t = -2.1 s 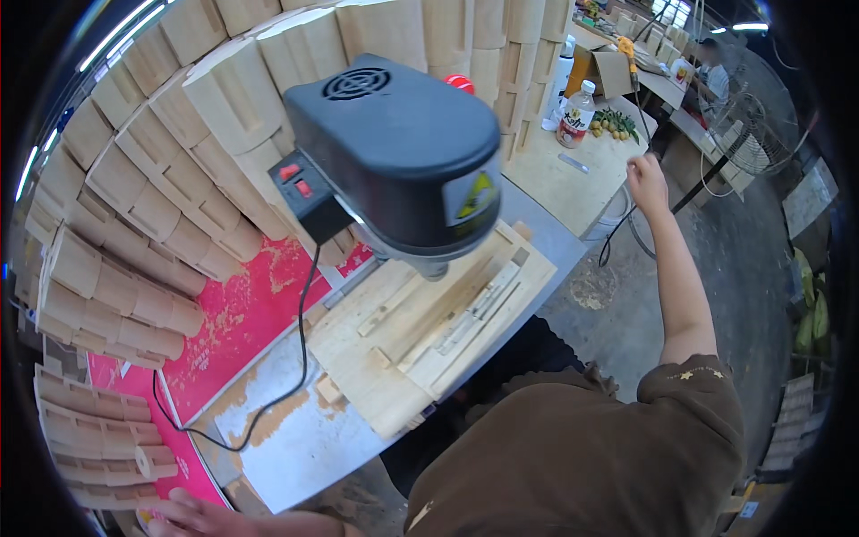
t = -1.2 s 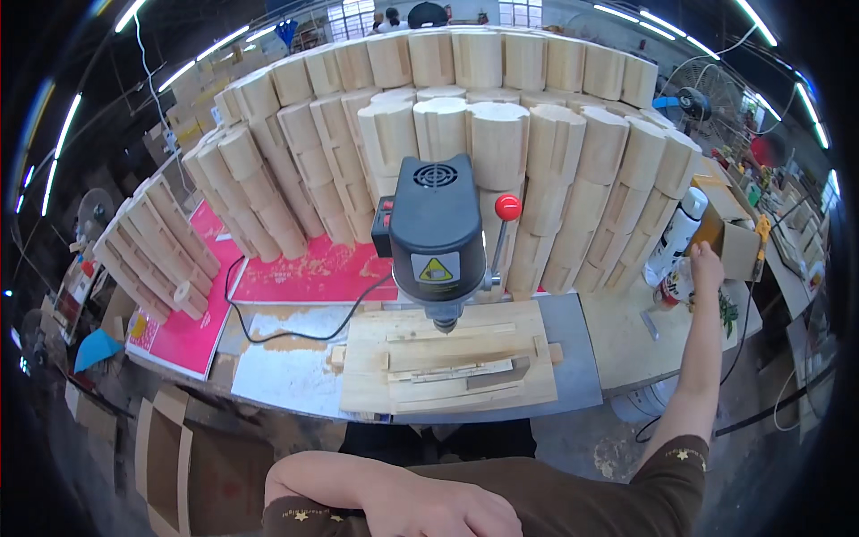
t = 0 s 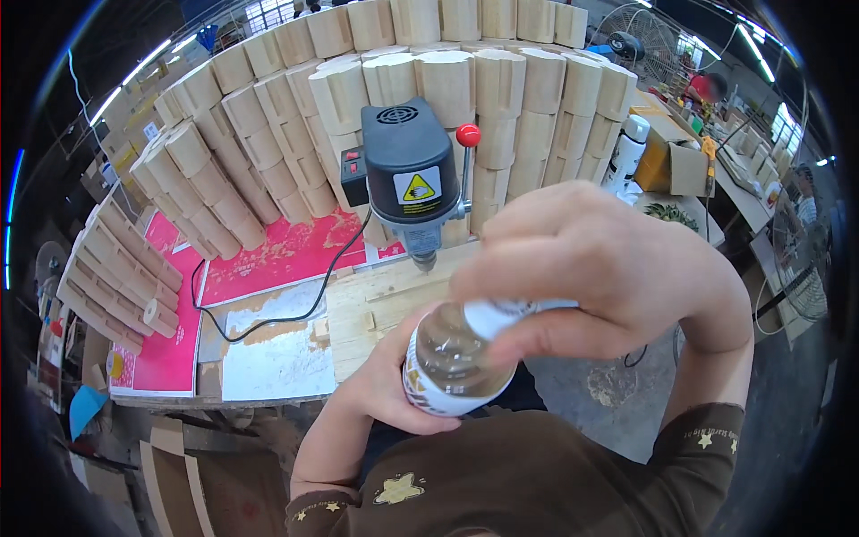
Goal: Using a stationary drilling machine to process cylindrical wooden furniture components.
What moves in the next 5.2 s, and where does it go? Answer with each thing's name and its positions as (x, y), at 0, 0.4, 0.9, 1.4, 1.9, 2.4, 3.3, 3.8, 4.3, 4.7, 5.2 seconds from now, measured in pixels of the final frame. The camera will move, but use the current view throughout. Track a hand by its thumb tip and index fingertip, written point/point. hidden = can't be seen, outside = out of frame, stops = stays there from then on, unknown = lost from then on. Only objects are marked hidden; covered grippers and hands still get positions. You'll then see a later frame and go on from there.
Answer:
clear plastic drink bottle: (454, 360) (435, 354) (429, 363) (429, 373) (418, 386) (398, 423) (332, 340) (407, 374) (465, 356) (472, 364) (472, 361)
white bottle cap: (491, 317) (460, 317) (448, 331) (446, 324) (410, 282) (657, 251) (640, 263) (653, 261) (538, 290) (513, 323) (524, 331)
left hand: (453, 427)/(473, 309) (443, 405)/(424, 302) (429, 414)/(419, 321) (418, 422)/(426, 321) (396, 442)/(425, 340) (388, 410)/(364, 382) (295, 331)/(202, 413) (390, 378)/(374, 330) (464, 411)/(470, 301) (461, 416)/(479, 315) (464, 413)/(481, 316)
right hand: (485, 353)/(479, 288) (484, 338)/(490, 298) (471, 359)/(461, 311) (479, 371)/(444, 335) (494, 336)/(452, 347) (658, 318)/(683, 278) (637, 303)/(647, 254) (642, 298)/(653, 236) (562, 336)/(529, 282) (557, 317)/(507, 317) (543, 353)/(536, 314)

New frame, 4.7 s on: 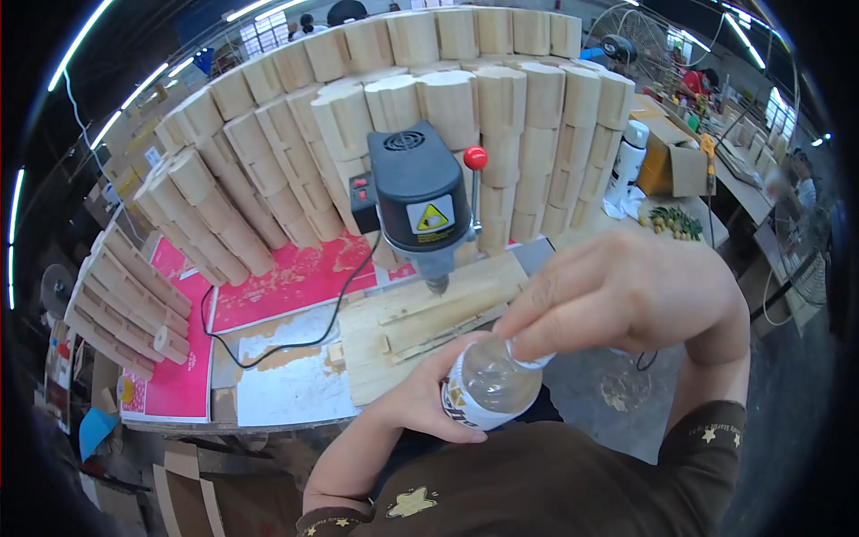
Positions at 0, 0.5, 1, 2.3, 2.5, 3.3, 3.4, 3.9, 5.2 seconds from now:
clear plastic drink bottle: (489, 384) (486, 378) (478, 363) (474, 370) (475, 341) (477, 372) (481, 366) (517, 354) (632, 218)
white bottle cap: (532, 354) (534, 352) (528, 345) (523, 339) (532, 290) (533, 331) (538, 322) (577, 300) (647, 185)
left hand: (480, 435)/(493, 337) (483, 432)/(495, 337) (487, 419)/(480, 323) (485, 424)/(486, 330) (493, 386)/(469, 305) (501, 410)/(498, 334) (506, 405)/(501, 332) (551, 377)/(537, 307) (566, 489)/(574, 485)
right hand: (571, 341)/(525, 347) (558, 374)/(550, 337) (552, 384)/(530, 332) (542, 372)/(535, 321) (516, 327)/(547, 290) (540, 356)/(536, 320) (541, 348)/(545, 318) (576, 296)/(582, 292) (640, 190)/(648, 177)

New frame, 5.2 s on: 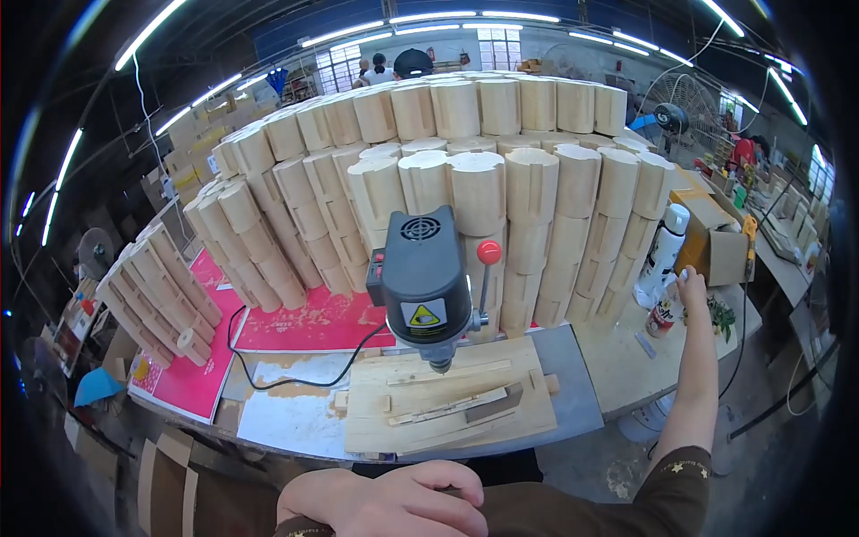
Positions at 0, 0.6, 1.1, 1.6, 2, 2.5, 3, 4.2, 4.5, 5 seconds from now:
left hand: outside outside outside outside outside outside outside (366, 502)/(372, 483) (374, 503)/(383, 484) (345, 326)/(344, 311)
right hand: (678, 280)/(688, 266) (491, 522)/(423, 463) outside (550, 461)/(542, 454) (516, 463)/(511, 463) (546, 485)/(553, 482) (556, 471)/(562, 467) (515, 418)/(516, 383) (522, 417)/(520, 396) (515, 421)/(518, 405)

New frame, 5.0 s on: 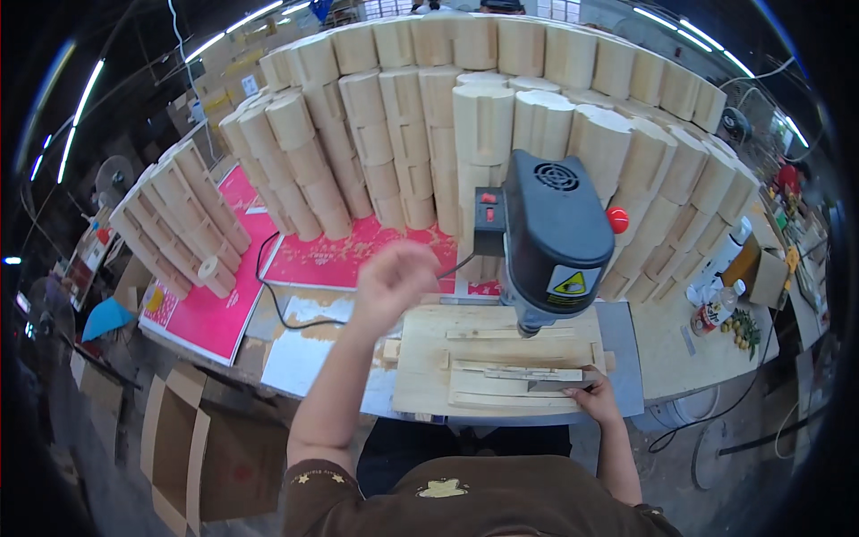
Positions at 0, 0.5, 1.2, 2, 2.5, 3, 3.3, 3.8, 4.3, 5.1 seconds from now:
slotted wooden cylinder: (483, 124) (482, 122) (429, 369) (477, 378) (517, 362) (500, 347) (492, 348) (495, 349) (500, 350) (520, 345)
drill press lever with red knob: (616, 220) (616, 220) hidden hidden hidden hidden hidden (643, 277) (591, 351) (632, 299)
left hand: (430, 274)/(430, 255) (490, 142)/(469, 121) (416, 361)/(412, 343) (461, 352)/(454, 339) (497, 399)/(482, 360) (474, 382)/(471, 354) (471, 380)/(471, 355) (468, 380)/(469, 353) (471, 380)/(473, 353) (491, 377)/(490, 349)
right hand: (565, 391)/(570, 376) (563, 390)/(567, 377) (573, 385)/(578, 367) (566, 382)/(568, 366) (579, 372)/(589, 351) (565, 359)/(575, 334) (640, 241)/(636, 226) (619, 267)/(617, 267) (571, 349)/(571, 342) (613, 286)/(617, 302)

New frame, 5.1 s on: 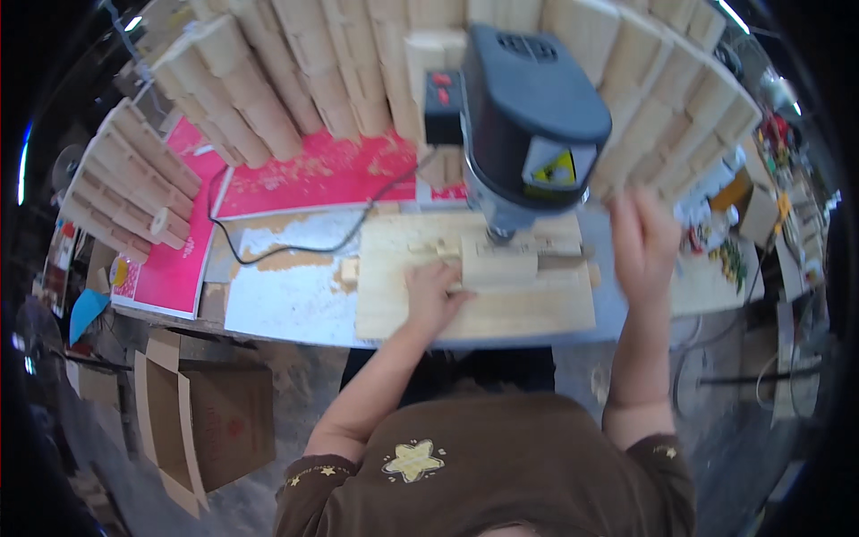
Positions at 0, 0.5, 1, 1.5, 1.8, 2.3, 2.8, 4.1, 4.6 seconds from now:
slotted wooden cylinder: (499, 260) (501, 264) (497, 263) (446, 283) (397, 299) (455, 298) (498, 274) (478, 263) (500, 258)
drill press lever with red knob: (631, 215) (571, 277) (589, 116) (595, 121) hidden hidden hidden (584, 264) (637, 112)
left hand: (470, 297)/(466, 266) (475, 301)/(471, 272) (478, 295)/(469, 271) (427, 312)/(416, 295) (364, 288)/(369, 295) (432, 279)/(428, 298) (470, 318)/(459, 279) (448, 302)/(444, 272) (466, 299)/(462, 266)
right hand: (613, 196)/(618, 216) (562, 272)/(561, 269) (594, 103)/(592, 99) (554, 283)/(558, 266) (544, 288)/(546, 267) (545, 293)/(546, 273) (551, 282)/(551, 253) (567, 265)/(566, 247) (617, 99)/(618, 110)

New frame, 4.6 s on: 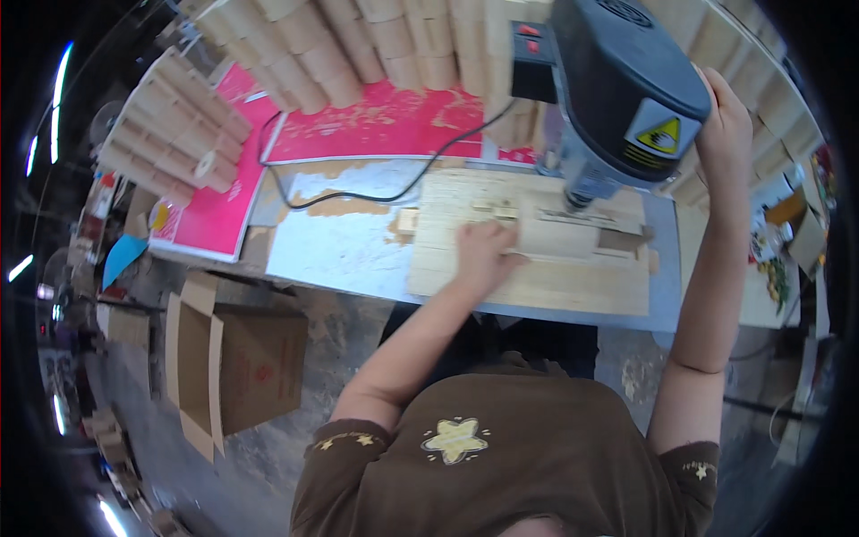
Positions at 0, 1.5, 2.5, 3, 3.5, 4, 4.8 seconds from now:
slotted wooden cylinder: (558, 224) (559, 230) (556, 255) (555, 233) (533, 227) (531, 227) (562, 231)
drill press lever with red knob: (707, 97) hidden hidden hidden hidden (687, 225) (707, 99)
left hand: (519, 263)/(519, 228) (534, 260)/(526, 233) (519, 246)/(513, 250) (522, 273)/(514, 233) (499, 262)/(498, 229) (497, 262)/(496, 233) (524, 263)/(525, 231)
right hand: (697, 76)/(695, 88) (631, 199)/(634, 171) (605, 264)/(608, 236) (601, 251)/(619, 213) (729, 117)/(733, 86) (674, 217)/(676, 210) (686, 60)/(684, 75)

